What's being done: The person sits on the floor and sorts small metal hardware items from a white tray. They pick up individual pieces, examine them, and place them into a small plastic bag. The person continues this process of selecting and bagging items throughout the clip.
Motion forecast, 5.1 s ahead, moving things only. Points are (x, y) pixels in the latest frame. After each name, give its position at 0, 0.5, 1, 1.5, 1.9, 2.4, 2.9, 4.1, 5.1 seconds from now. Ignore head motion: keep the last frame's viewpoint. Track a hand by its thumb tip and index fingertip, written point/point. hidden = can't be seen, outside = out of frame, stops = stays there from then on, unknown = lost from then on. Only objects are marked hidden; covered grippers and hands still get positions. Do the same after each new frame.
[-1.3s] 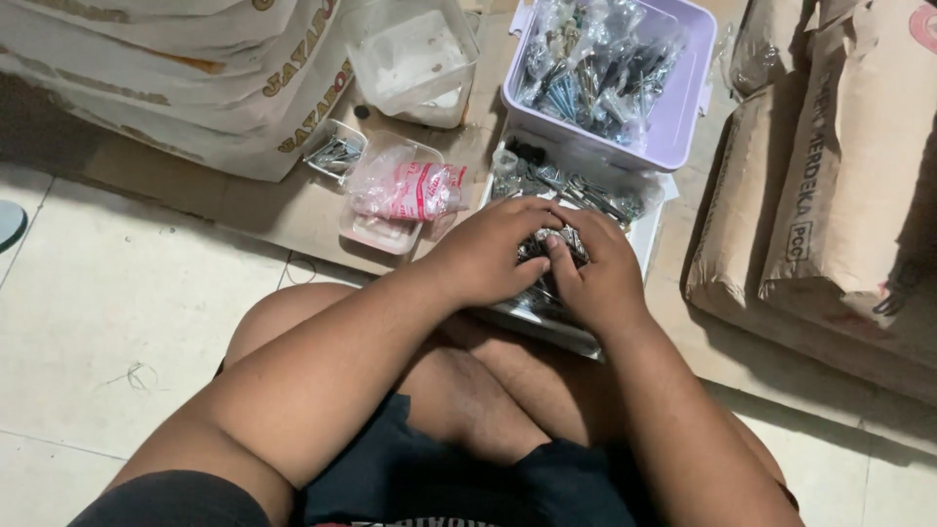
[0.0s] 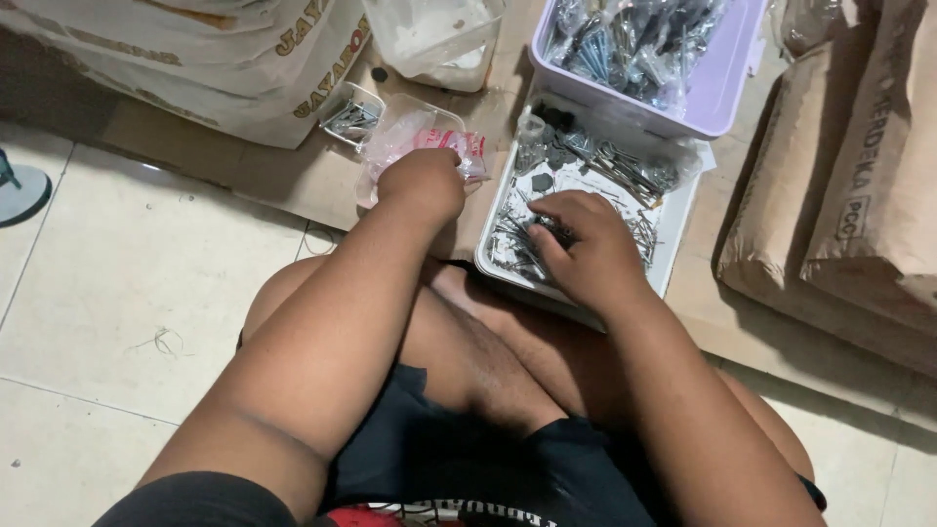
small clear plastic bag: hidden hidden hidden hidden (476, 141) (471, 114) (582, 131) (612, 224) (728, 259)
left hand: (457, 181)/(452, 168) (434, 159)/(434, 168) (427, 156)/(433, 166) (438, 156)/(429, 157) (462, 137)/(459, 145) (416, 59)/(414, 56) (483, 97)/(479, 91) (564, 146)/(547, 146) (613, 313)/(647, 292)
right hand: (536, 230)/(531, 206) (458, 200)/(465, 188) (450, 216)/(462, 188) (441, 236)/(451, 176) (440, 239)/(464, 185) (443, 237)/(449, 194) (608, 198)/(616, 148) (670, 247)/(679, 227) (799, 229)/(791, 236)

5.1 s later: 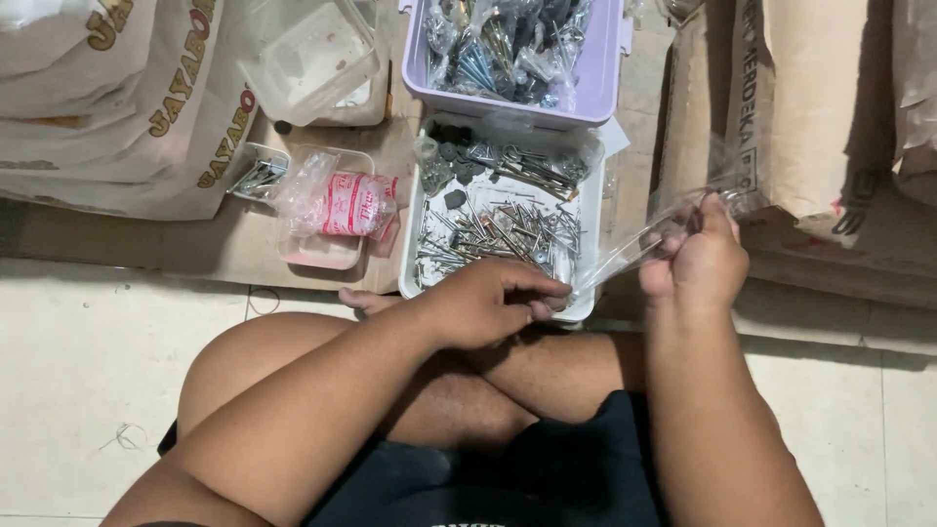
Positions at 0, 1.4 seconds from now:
small clear plastic bag: (644, 242) (528, 239)
left hand: (530, 320)/(560, 293) (514, 243)/(511, 217)
right hand: (721, 195)/(714, 203) (527, 258)/(535, 249)

